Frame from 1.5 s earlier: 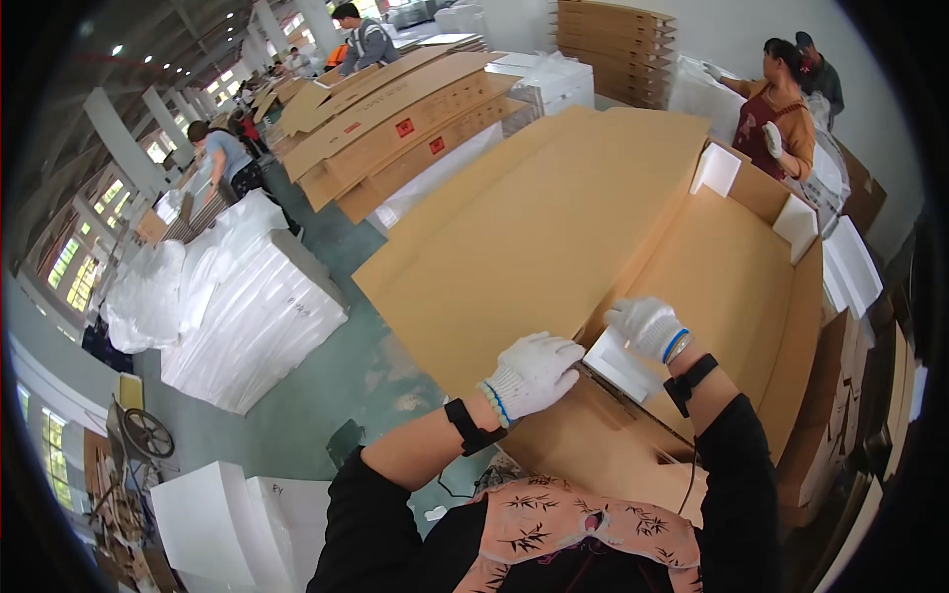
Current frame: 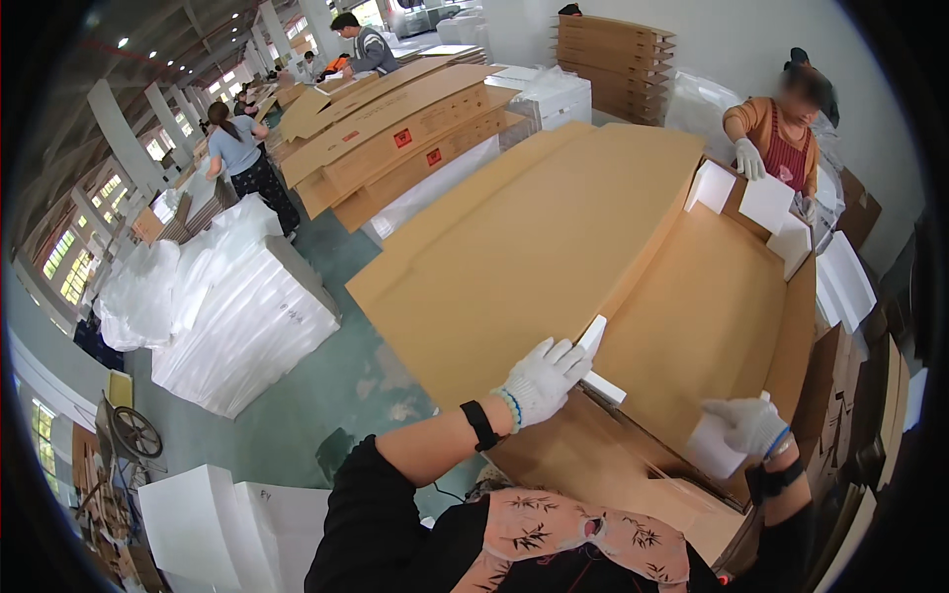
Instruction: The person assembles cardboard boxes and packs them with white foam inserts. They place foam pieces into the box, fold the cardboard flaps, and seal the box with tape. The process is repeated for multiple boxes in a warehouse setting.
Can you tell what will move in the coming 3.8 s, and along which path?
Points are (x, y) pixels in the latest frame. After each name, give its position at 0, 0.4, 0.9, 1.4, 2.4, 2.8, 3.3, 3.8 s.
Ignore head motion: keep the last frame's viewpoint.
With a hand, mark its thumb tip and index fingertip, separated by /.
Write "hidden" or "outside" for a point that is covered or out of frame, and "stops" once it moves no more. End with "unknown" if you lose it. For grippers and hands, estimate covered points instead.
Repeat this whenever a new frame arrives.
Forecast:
white foam corner piece: (718, 442) (721, 480) (748, 484) stops
flat white foam slab: hidden hidden outside outside (803, 524) (662, 415) (683, 434) (683, 434)
left hand: (564, 394)/(590, 359) (570, 390)/(591, 357) (538, 366)/(573, 336) (536, 362)/(569, 329) (552, 380)/(580, 342) (555, 380)/(582, 340) (595, 430)/(634, 398) (599, 557)/(622, 551)
right hand: (723, 422)/(709, 397) (743, 484)/(760, 461) outside outside (769, 590)/(787, 584) (674, 433)/(675, 427) (641, 570)/(663, 564) outside

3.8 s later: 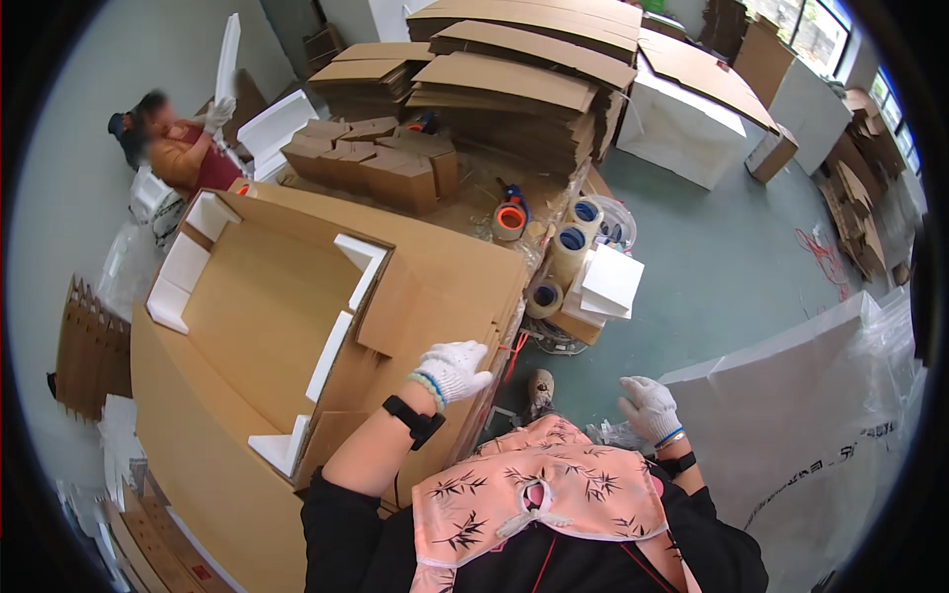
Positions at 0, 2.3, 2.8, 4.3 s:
long cardboard strip with end flaps: (537, 49) (537, 49) (536, 58) (402, 312)
left hand: (485, 377)/(477, 353) (456, 411)/(411, 381) unknown
right hand: (623, 399)/(626, 380) (610, 84)/(626, 67) (608, 81)/(619, 81) (620, 175)/(615, 153)

